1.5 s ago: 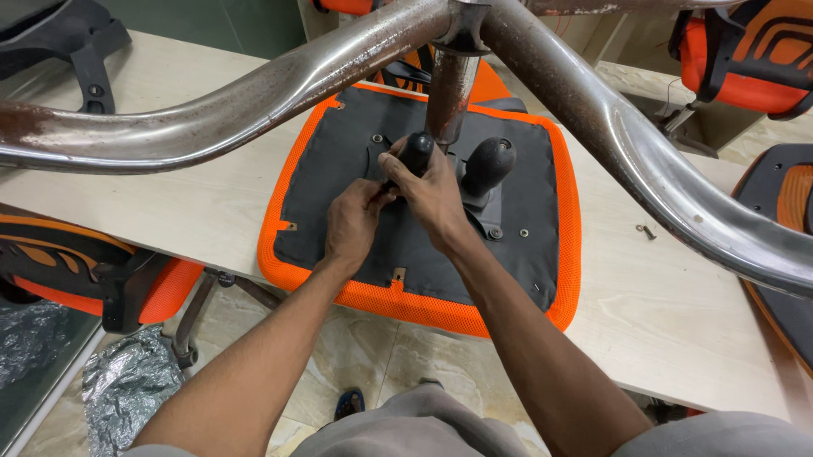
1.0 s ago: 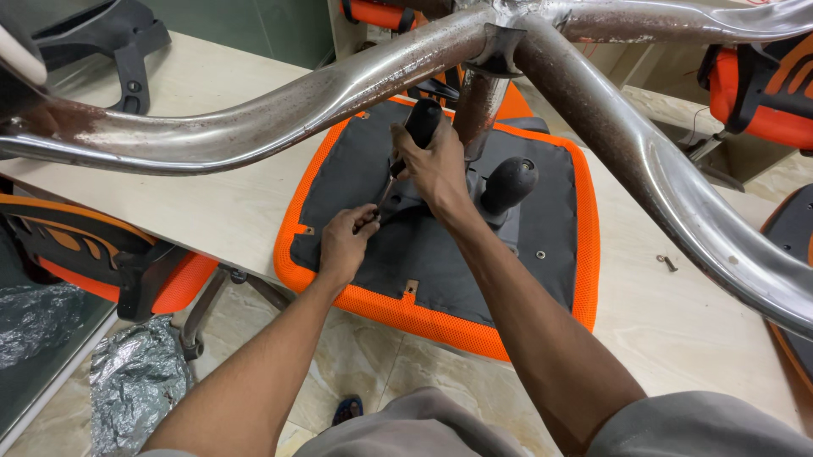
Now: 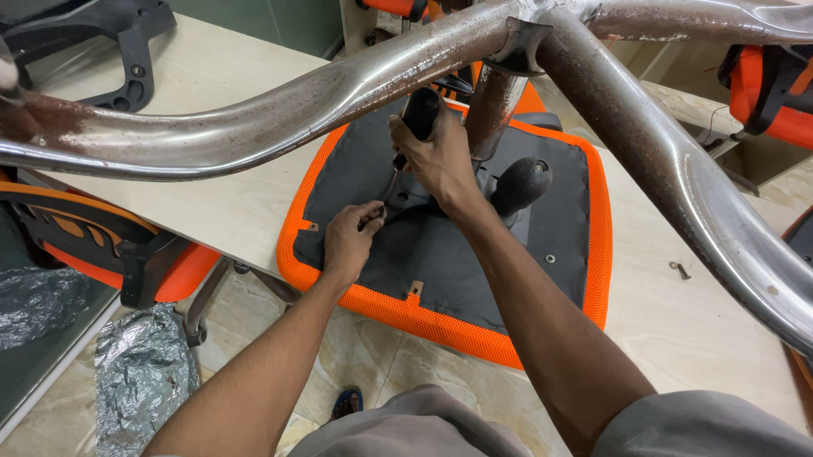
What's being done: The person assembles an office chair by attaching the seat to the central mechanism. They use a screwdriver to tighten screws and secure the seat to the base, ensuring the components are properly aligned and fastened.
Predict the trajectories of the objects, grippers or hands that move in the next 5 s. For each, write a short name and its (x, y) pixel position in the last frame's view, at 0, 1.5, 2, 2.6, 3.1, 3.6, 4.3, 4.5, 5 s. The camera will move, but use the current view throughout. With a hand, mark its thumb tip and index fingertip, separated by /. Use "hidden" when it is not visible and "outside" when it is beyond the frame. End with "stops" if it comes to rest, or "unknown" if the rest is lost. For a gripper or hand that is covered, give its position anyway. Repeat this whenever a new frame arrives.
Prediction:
black-handled screwdriver: (410, 132) (395, 135) (387, 129) (385, 132) (396, 121) (381, 126) (377, 165) stops
left hand: (382, 221)/(380, 205) (394, 197)/(393, 196) (392, 197)/(389, 199) (391, 191)/(390, 185) (392, 192)/(394, 184) (391, 187)/(384, 195) (390, 184)/(390, 193) stops
right hand: (390, 118)/(403, 127) (373, 140)/(388, 123) (362, 131)/(382, 103) (374, 143)/(398, 111) (369, 112)/(389, 74) (364, 128)/(372, 91) (388, 87)/(385, 60) (384, 84)/(381, 60) (376, 81)/(375, 60)

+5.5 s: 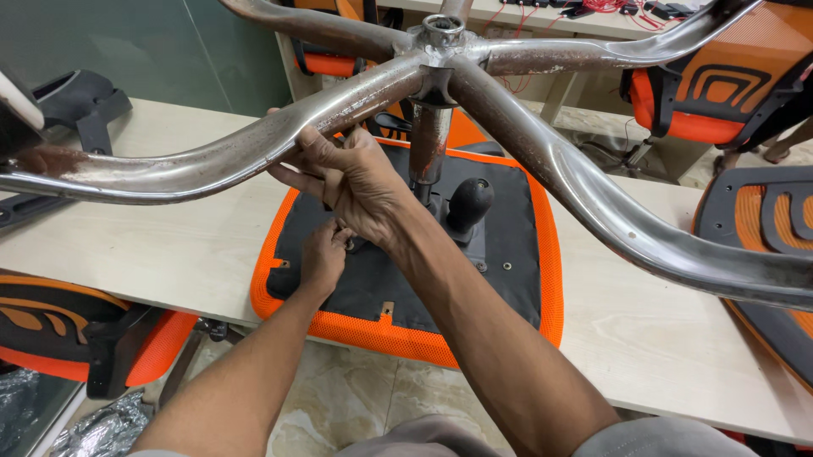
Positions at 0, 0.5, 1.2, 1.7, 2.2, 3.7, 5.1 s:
black-handled screwdriver: hidden hidden (346, 195) (379, 174) (336, 167) (342, 173) (332, 169)
chrome five-legged chair base: (440, 63) (412, 59) (416, 69) stops
left hand: (352, 227)/(351, 230) (338, 243)/(336, 250) (345, 236)/(344, 244) (348, 236)/(351, 239) (344, 240)/(348, 238) (345, 251)/(348, 238) (348, 236)/(347, 235)
right hand: (301, 132)/(287, 122) (274, 137)/(259, 128) (288, 152)/(294, 126) (377, 167)/(406, 140) (323, 168)/(346, 137) (327, 172)/(350, 141) (305, 168)/(330, 134)

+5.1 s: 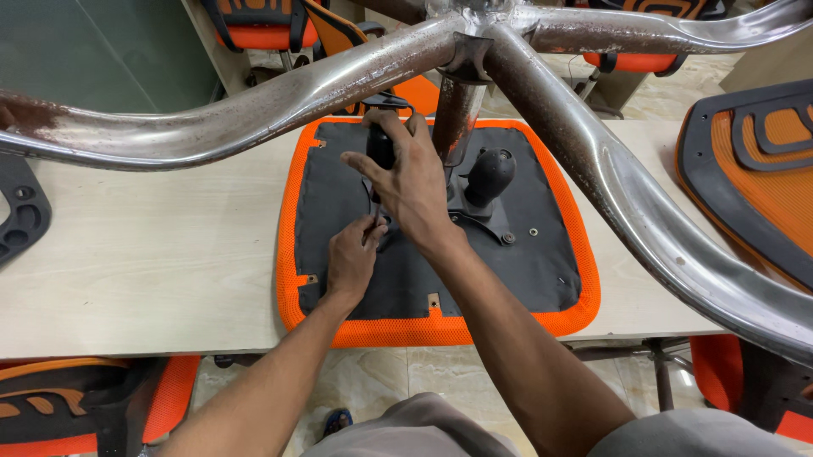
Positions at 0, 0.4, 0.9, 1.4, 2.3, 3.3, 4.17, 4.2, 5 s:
right hand: (350, 162)/(371, 119) (355, 155)/(369, 123) (342, 146)/(351, 102) (346, 150)/(348, 114) (352, 156)/(371, 127) (359, 159)/(358, 110) (340, 159)/(346, 117) (340, 163)/(348, 122) (351, 161)/(355, 119)

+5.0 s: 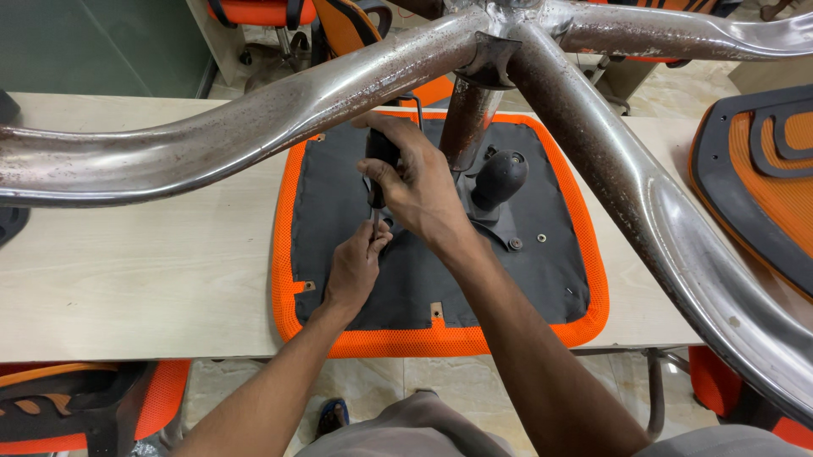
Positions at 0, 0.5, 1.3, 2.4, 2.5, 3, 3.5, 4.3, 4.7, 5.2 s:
right hand: (354, 166)/(358, 120) (357, 165)/(375, 130) (354, 157)/(370, 125) (353, 155)/(371, 124) (355, 138)/(368, 95) (359, 153)/(368, 121) (360, 151)/(369, 109) (367, 144)/(365, 102) (355, 165)/(356, 125) (359, 165)/(361, 127)

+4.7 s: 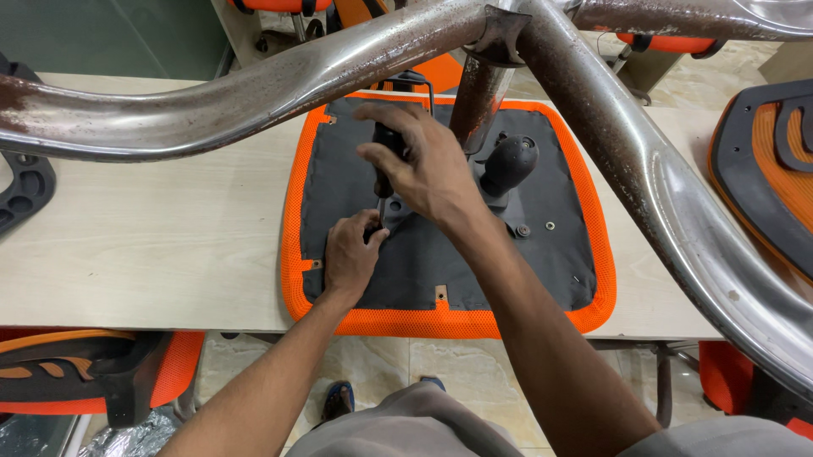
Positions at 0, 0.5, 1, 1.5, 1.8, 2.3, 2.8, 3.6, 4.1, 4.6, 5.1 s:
right hand: (362, 148)/(365, 108) (367, 148)/(370, 111) (371, 160)/(362, 121) (369, 161)/(368, 123) (355, 160)/(352, 109) (363, 140)/(374, 97) (348, 150)/(352, 110) (349, 147)/(366, 96) (351, 157)/(362, 122) (362, 137)/(361, 98) (354, 147)/(375, 128)

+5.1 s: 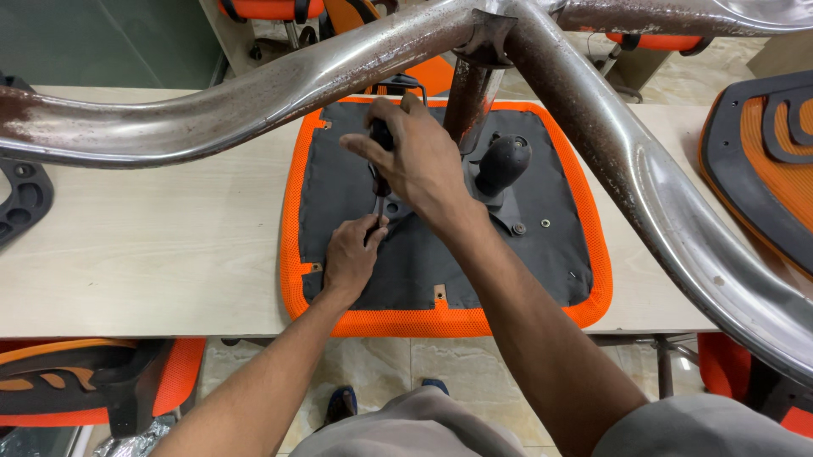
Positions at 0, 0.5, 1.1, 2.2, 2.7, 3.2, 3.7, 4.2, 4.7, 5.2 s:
black-handled screwdriver: (381, 152) (372, 159) (368, 154) (374, 164) (378, 157) (364, 154) (363, 162) (387, 154) (413, 202) (607, 332)
left hand: (385, 228)/(381, 223) (385, 229)/(382, 224) (383, 228)/(380, 223) (384, 230)/(382, 224) (383, 229)/(380, 225) (380, 227)/(379, 226) (379, 226)/(374, 229) (383, 232)/(379, 224) (382, 232)/(381, 226) (414, 295)/(407, 269)
right hand: (353, 148)/(373, 128) (344, 135)/(349, 104) (343, 144)/(345, 113) (360, 160)/(341, 134) (355, 143)/(354, 117) (346, 153)/(350, 124) (356, 171)/(355, 133) (375, 159)/(384, 127) (390, 203)/(405, 193) (582, 279)/(606, 288)

